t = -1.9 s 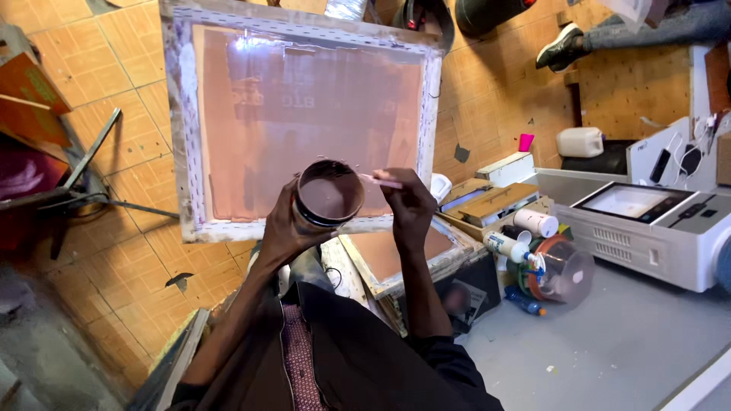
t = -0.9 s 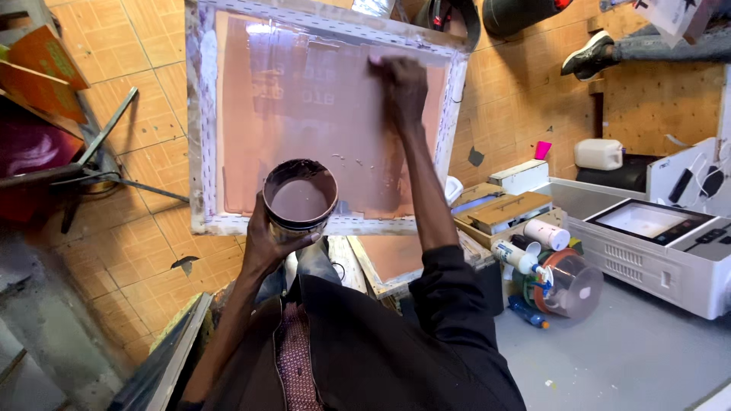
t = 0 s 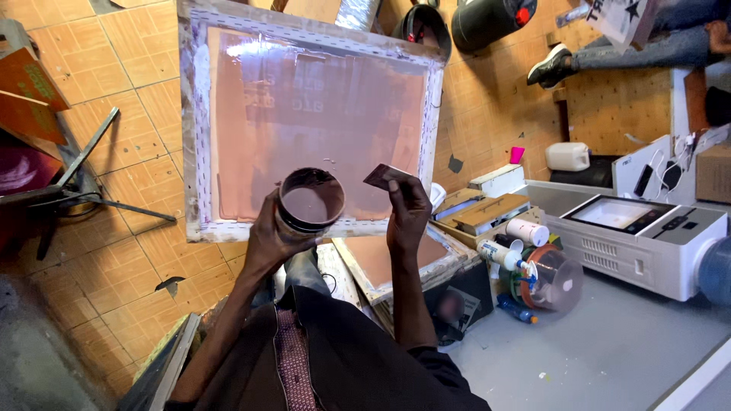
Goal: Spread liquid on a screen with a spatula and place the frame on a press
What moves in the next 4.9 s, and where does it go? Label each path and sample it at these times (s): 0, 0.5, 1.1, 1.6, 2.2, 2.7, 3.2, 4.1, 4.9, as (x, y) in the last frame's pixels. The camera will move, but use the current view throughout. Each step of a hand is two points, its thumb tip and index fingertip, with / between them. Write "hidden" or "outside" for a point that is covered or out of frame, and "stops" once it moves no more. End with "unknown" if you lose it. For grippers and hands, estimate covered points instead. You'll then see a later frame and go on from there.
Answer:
black can of pinkish-brown emulsion: (311, 202) (316, 198) (279, 195) (274, 200) (297, 210) (246, 215) (218, 216) (272, 217) (205, 230)
small purple and white spreader card: (387, 178) (360, 174) (336, 83) (326, 213) (340, 193) (297, 39) (286, 156) (305, 215) (253, 39)
left hand: (319, 239)/(286, 186) (325, 239)/(292, 182) (298, 233)/(256, 185) (292, 239)/(252, 190) (309, 248)/(270, 192) (268, 253)/(211, 208) (243, 253)/(189, 211) (289, 257)/(244, 201) (233, 263)/(175, 227)
right hand: (393, 183)/(394, 178) (372, 175)/(367, 173) (343, 87)/(336, 83) (337, 218)/(329, 212) (348, 201)/(345, 198) (307, 59)/(290, 39) (299, 170)/(290, 155) (308, 219)/(315, 218) (266, 42)/(256, 32)

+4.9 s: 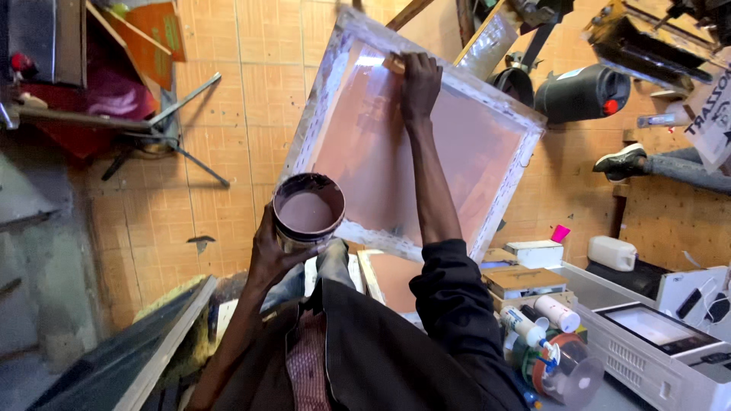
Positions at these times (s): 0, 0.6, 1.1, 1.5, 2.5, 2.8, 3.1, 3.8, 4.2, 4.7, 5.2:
black can of pinkish-brown emulsion: (308, 210) (295, 205) (325, 211) (337, 210) (277, 205) (278, 204) (280, 213) (369, 230) (406, 234) (454, 241) (481, 250)
small purple and white spreader card: (396, 62) (340, 191) (398, 207) (386, 193) (324, 159) (320, 203) (355, 202) (424, 245) (463, 256) (484, 254) (507, 252)
left hand: (323, 247)/(284, 199) (312, 245)/(275, 194) (334, 255)/(303, 197) (344, 253)/(316, 190) (295, 246)/(260, 197) (296, 248)/(259, 196) (296, 254)/(260, 201) (369, 276)/(353, 207) (403, 280)/(393, 215) (448, 286)/(440, 221) (476, 294)/(468, 229)
right hand: (406, 68)/(401, 57) (348, 200)/(344, 194) (402, 216)/(407, 213) (385, 197)/(385, 192) (332, 167)/(326, 158) (316, 213)/(311, 203) (358, 204)/(357, 197) (425, 250)/(426, 248) (469, 259)/(486, 261) (487, 258)/(490, 255) (504, 260)/(513, 253)

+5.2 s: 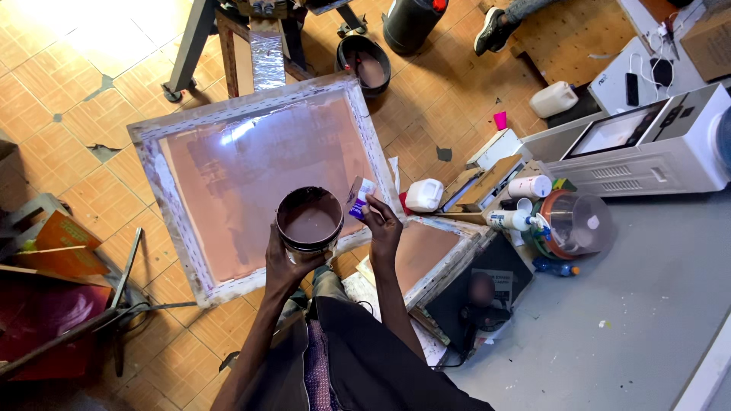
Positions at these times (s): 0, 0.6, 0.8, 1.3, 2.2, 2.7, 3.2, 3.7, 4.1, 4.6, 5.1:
large wooden screen-printing frame: (270, 185) (270, 185) (270, 185) (270, 185) (270, 185) (265, 180) (269, 184) (281, 180) (286, 174) (265, 140) (225, 121)
black can of pinkish-brown emulsion: (310, 221) (324, 219) (326, 211) (356, 208) (399, 206) (416, 219) (417, 222) (422, 218) (437, 226) (449, 220) (411, 178)
small purple and white spreader card: (362, 199) (372, 176) (362, 178) (363, 171) (410, 188) (431, 199) (434, 198) (438, 188) (451, 187) (464, 183) (410, 154)
left hand: (331, 255)/(290, 215) (339, 252)/(298, 210) (343, 245)/(299, 200) (348, 238)/(324, 193) (378, 245)/(351, 197) (318, 274)/(328, 257) (322, 261)/(330, 256) (324, 256)/(333, 250) (330, 238)/(331, 235) (294, 167)/(288, 144) (248, 128)/(234, 99)
right hand: (363, 206)/(369, 195) (351, 216)/(372, 184) (326, 249)/(360, 185) (339, 247)/(366, 199) (371, 240)/(401, 209) (383, 247)/(414, 220) (385, 247)/(419, 223) (388, 247)/(416, 223) (399, 248)/(423, 229) (409, 242)/(417, 230) (352, 216)/(383, 168)

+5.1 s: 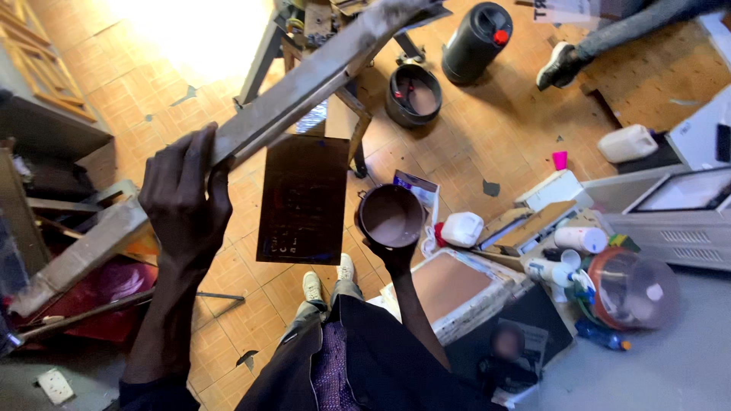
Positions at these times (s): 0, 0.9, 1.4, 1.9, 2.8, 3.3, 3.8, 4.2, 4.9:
large wooden screen-printing frame: (238, 139) (207, 146) (218, 151) (223, 174) (220, 177) (228, 176) (235, 172) stops
black can of pinkish-brown emulsion: (391, 216) (308, 190) (301, 190) (307, 177) (315, 186) stops
small purple and white spreader card: (417, 188) (345, 171) (340, 170) (341, 162) (379, 199) (342, 206) (321, 197) (320, 154) (277, 94)
left hand: (225, 152)/(212, 126) (169, 124)/(140, 101) (163, 84)/(144, 67) (176, 117)/(182, 85) (166, 152)/(196, 100) (194, 145)/(209, 76) (187, 127)/(188, 53) (188, 128)/(190, 57) (197, 122)/(189, 54)
right hand: (349, 242)/(388, 199) (300, 200)/(338, 174) (294, 199)/(331, 173) (296, 189)/(336, 164) (344, 211)/(371, 200) (337, 218)/(341, 219) (318, 209)/(338, 193) (316, 167)/(322, 149) (262, 29)/(257, 21)

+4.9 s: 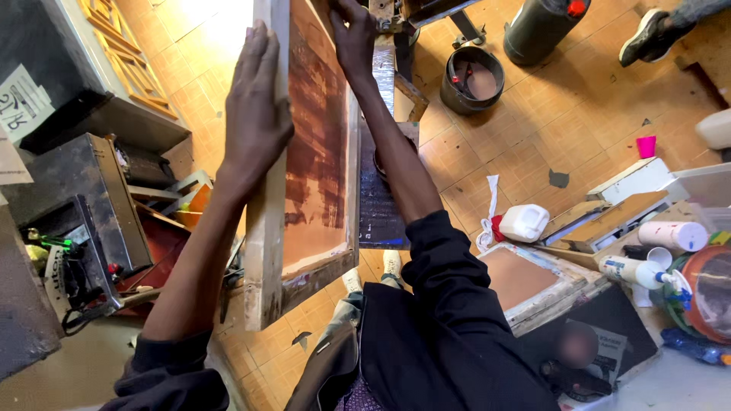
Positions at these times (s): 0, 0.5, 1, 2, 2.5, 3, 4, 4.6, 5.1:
large wooden screen-printing frame: (306, 154) (312, 151) (313, 160) (327, 164) (322, 173) (316, 182) (329, 165) stops
small purple and white spreader card: (344, 73) (310, 21) (302, 109) (322, 248) (398, 187) (434, 151) (363, 73) (342, 94) (326, 110)
left hand: (276, 98)/(272, 32) (278, 99)/(274, 32) (283, 104)/(279, 32) (298, 94)/(285, 91) unknown
right hand: (332, 10)/(327, 2) (318, 24)/(311, 18) (314, 118)/(307, 108) (334, 251)/(322, 244) (399, 198)/(406, 188) (435, 152)/(438, 154) (383, 96)/(383, 83) (348, 55)/(346, 58) (342, 121)/(338, 110)

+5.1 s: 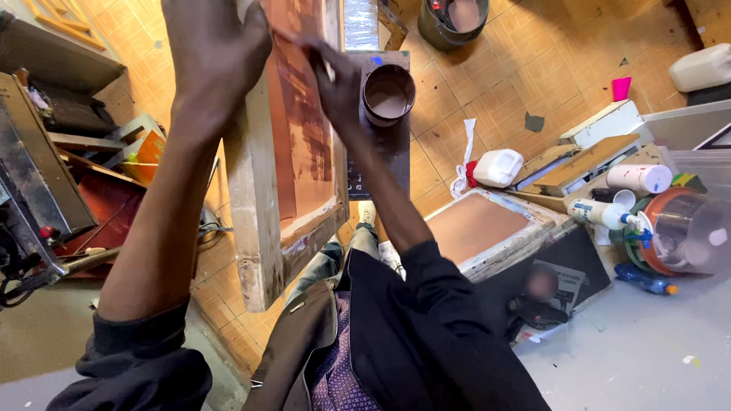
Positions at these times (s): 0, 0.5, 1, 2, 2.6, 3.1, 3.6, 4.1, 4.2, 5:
large wooden screen-printing frame: (301, 116) (301, 119) (300, 122) (296, 120) (281, 116) (289, 120) (301, 117) (306, 115) (301, 114) (304, 125)
small purple and white spreader card: (288, 38) (312, 209) (438, 77) (458, 101) (380, 46) outside (318, 208) (440, 109) (447, 92) (440, 96)
right hand: (309, 53)/(303, 38) (323, 207)/(316, 201) (438, 90)/(442, 85) (453, 101)/(448, 101) outside outside (335, 209)/(322, 205) (438, 124)/(444, 119) (449, 104)/(452, 98) (450, 102)/(446, 95)

